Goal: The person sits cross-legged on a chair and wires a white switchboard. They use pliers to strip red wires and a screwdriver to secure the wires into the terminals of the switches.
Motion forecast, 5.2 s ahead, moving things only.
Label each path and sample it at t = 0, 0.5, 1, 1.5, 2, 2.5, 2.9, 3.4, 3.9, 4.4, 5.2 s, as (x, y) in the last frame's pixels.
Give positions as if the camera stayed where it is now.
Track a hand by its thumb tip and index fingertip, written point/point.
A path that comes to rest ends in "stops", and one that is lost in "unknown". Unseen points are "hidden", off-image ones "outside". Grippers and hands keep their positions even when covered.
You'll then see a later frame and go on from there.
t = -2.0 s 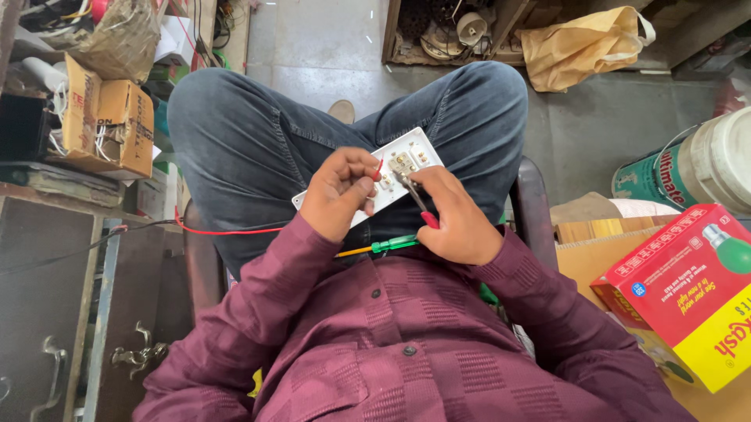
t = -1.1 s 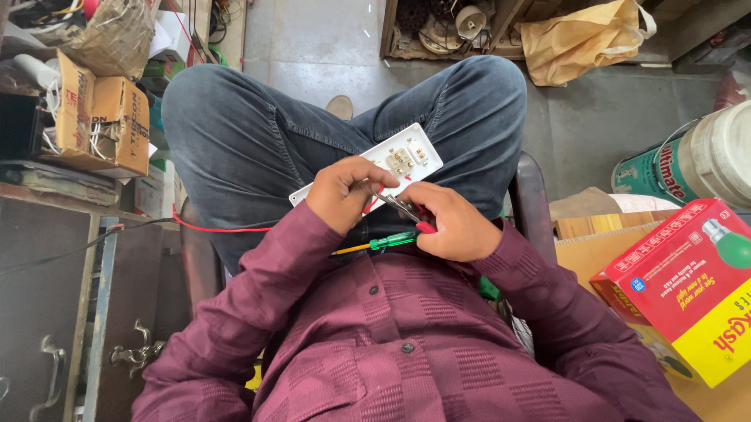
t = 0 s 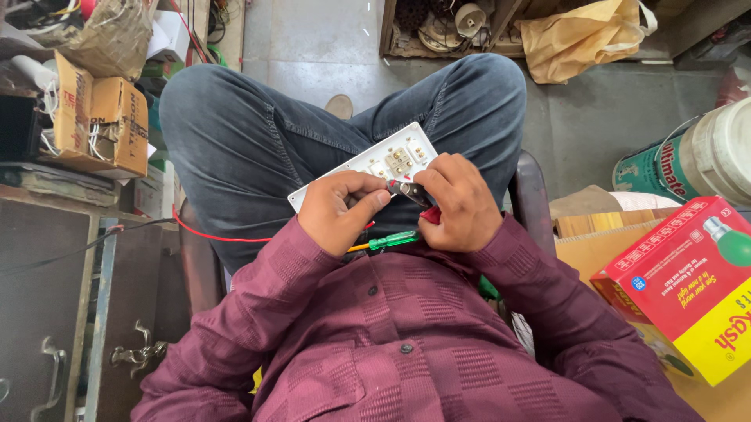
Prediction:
red-handled wire stripper pliers: (422, 199) (463, 163) (415, 234) stops
short red wire piece: (377, 209) (367, 228) (388, 190) (389, 189) (389, 191) (410, 176) (402, 191) (409, 186) (388, 187) (388, 183) (381, 187)
left hand: (383, 199)/(385, 193) (379, 197)/(384, 191) (379, 181)/(387, 176) (379, 183)/(385, 179) (381, 183)/(386, 180) (401, 200)/(395, 190) (394, 199)/(388, 193) (387, 194)/(380, 189) (340, 188)/(339, 177) (368, 198)/(371, 188) (370, 194)/(365, 189)
right hand: (425, 215)/(417, 180) (439, 205)/(427, 171) (408, 195)/(397, 194) (398, 192)/(392, 193) (393, 202)/(403, 199) (410, 180)/(414, 183) (403, 187)/(411, 187) (404, 193)/(402, 186) (386, 193)/(389, 186) (394, 184)/(396, 181) (385, 188)/(389, 186)

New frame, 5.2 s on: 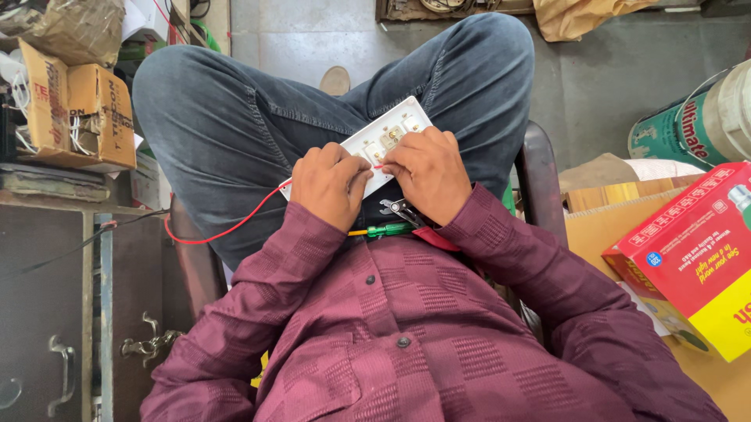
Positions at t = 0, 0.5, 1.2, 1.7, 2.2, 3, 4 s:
right hand: (384, 168)/(389, 165) (384, 169)/(389, 162) (383, 167)/(388, 161) (382, 166)/(388, 160) (394, 173)/(386, 162) (383, 174)/(374, 161) (400, 146)/(399, 120)

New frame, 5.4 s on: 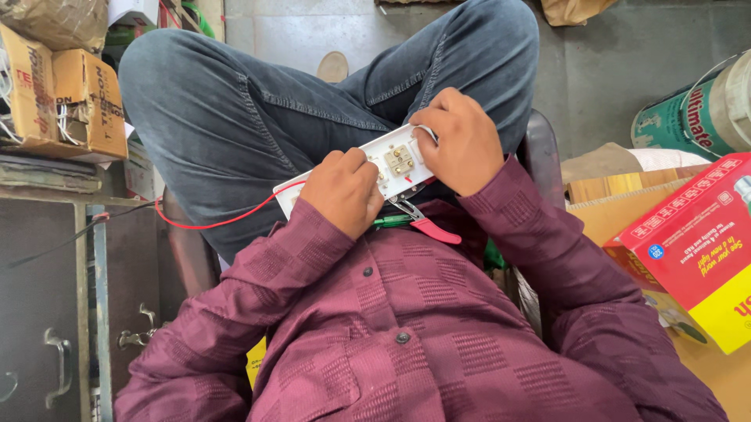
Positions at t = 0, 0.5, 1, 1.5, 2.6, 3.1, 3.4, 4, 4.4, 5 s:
red-handled wire stripper pliers: (415, 211) (415, 211) (415, 211) (415, 211) (417, 190) (416, 202) stops
green-handled screwdriver: (380, 223) (380, 223) (380, 223) (380, 223) (380, 223) (381, 228) (440, 162) (418, 145) (409, 145) (386, 155)
white switchboard: (358, 171) (358, 170) (358, 169) (359, 169) (359, 162) (359, 154) stops
left hand: (376, 189)/(368, 187) (376, 188)/(370, 182) (375, 187)/(370, 180) (375, 185)/(372, 179) (375, 177)/(370, 166) (379, 171)/(370, 155) (381, 170)/(379, 152) stops
right hand: (417, 135)/(416, 125) (385, 180)/(390, 174) (390, 185)/(386, 173) (390, 180)/(389, 170) (417, 228)/(411, 215) (417, 232)/(415, 214) (475, 152)/(479, 141) (472, 133)/(449, 124) (458, 152)/(433, 134) (424, 164)/(412, 152)

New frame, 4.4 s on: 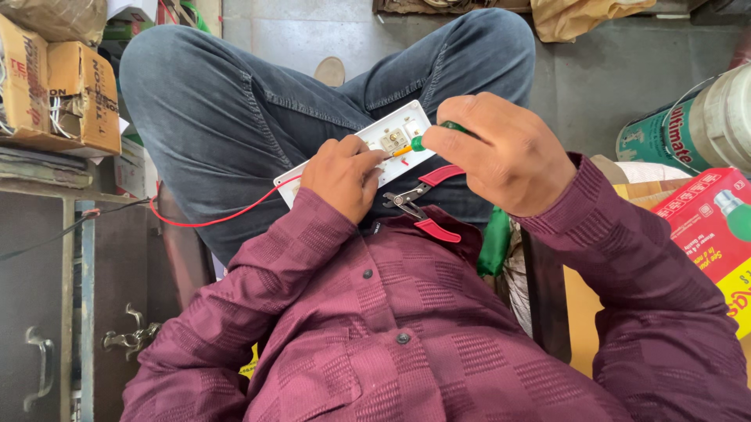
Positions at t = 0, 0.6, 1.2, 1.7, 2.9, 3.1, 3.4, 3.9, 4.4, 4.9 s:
green-handled screwdriver: (415, 145) (393, 154) (393, 155) (389, 151) (391, 152) (402, 144) (390, 151) (394, 146) (404, 149) (398, 151)
left hand: (375, 173)/(385, 157) (374, 174)/(382, 158) (375, 174)/(384, 157) (372, 173)/(380, 156) (372, 174)/(379, 154) (372, 174)/(379, 155) (371, 173)/(378, 156) (368, 174)/(374, 152) (361, 181)/(357, 164) (362, 181)/(359, 168)
right hand: (457, 157)/(433, 138) (424, 167)/(412, 155) (428, 173)/(414, 158) (415, 168)/(414, 154) (408, 156)/(423, 139) (411, 157)/(413, 136) (406, 154)/(421, 140) (403, 149)/(413, 137) (415, 161)/(413, 143) (413, 162)/(411, 147)

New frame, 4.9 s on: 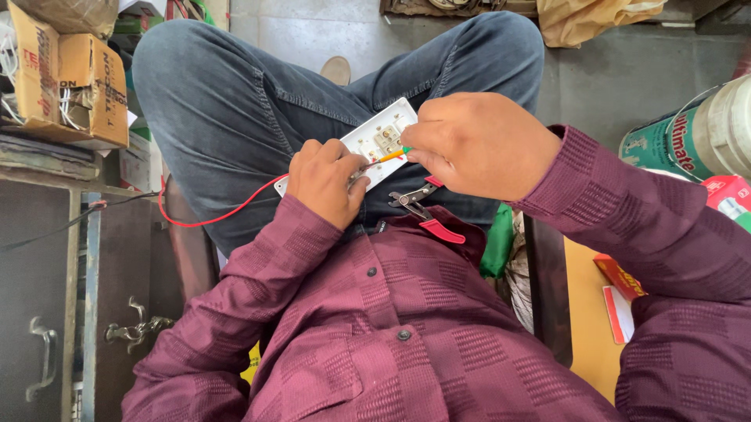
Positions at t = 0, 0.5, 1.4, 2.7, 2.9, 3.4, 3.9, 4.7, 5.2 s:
red-handled wire stripper pliers: (420, 204) (420, 204) (420, 204) (420, 204) (420, 204) (426, 209) (483, 162) (433, 175) (434, 181)
green-handled screwdriver: (404, 151) (388, 159) hidden (391, 227) stops
white switchboard: (353, 157) (353, 157) (354, 155) (370, 173) stops
long red wire: (229, 215) (229, 215) (229, 213) (226, 211) (226, 210) (226, 213) (201, 228) (227, 232) (227, 232)
left hand: (366, 180)/(363, 167) (362, 182)/(361, 168) (372, 193)/(351, 122) (351, 168)/(360, 163) (358, 173)/(360, 154) (357, 173)/(356, 163) (304, 143)/(308, 118) (377, 168)/(364, 110) (387, 175)/(386, 124)
right hand: (418, 162)/(417, 148) (400, 168)/(413, 154) (406, 168)/(409, 160) (407, 218)/(416, 208) (422, 213)/(428, 181) (420, 219)/(431, 197) (486, 175)/(492, 148) (439, 201)/(422, 148) (437, 197)/(428, 158)

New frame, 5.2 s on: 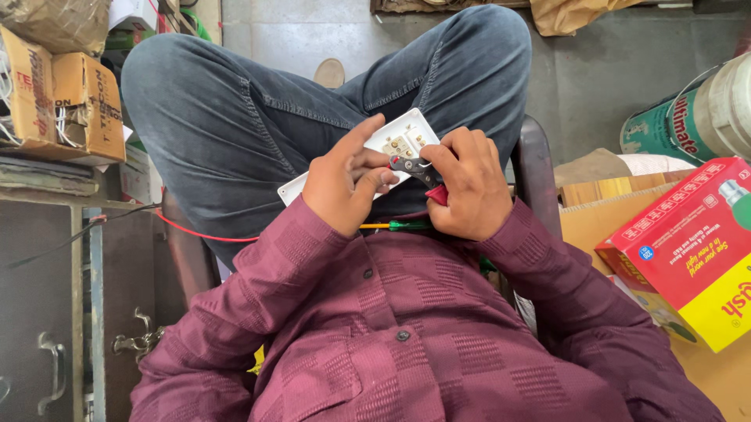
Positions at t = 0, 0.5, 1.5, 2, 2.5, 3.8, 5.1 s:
red-handled wire stripper pliers: (427, 177) (423, 188) (434, 180) (429, 189) (427, 196) (436, 175) (416, 213)
long red wire: (227, 239) (231, 235) (216, 225) (207, 218) (213, 221) (220, 230) (219, 237)
short red wire piece: hidden hidden hidden hidden hidden (385, 182) (368, 188)
left hand: (384, 173)/(380, 123) (418, 179)/(377, 183) (372, 148)/(394, 127) (387, 160)/(422, 129) (394, 159)/(416, 151) (397, 165)/(401, 161) (377, 157)/(386, 153)
right hand: (436, 193)/(424, 154) (428, 214)/(409, 175) (442, 204)/(423, 153) (439, 214)/(410, 162) (440, 221)/(409, 179) (440, 199)/(431, 146) (413, 197)/(409, 186)

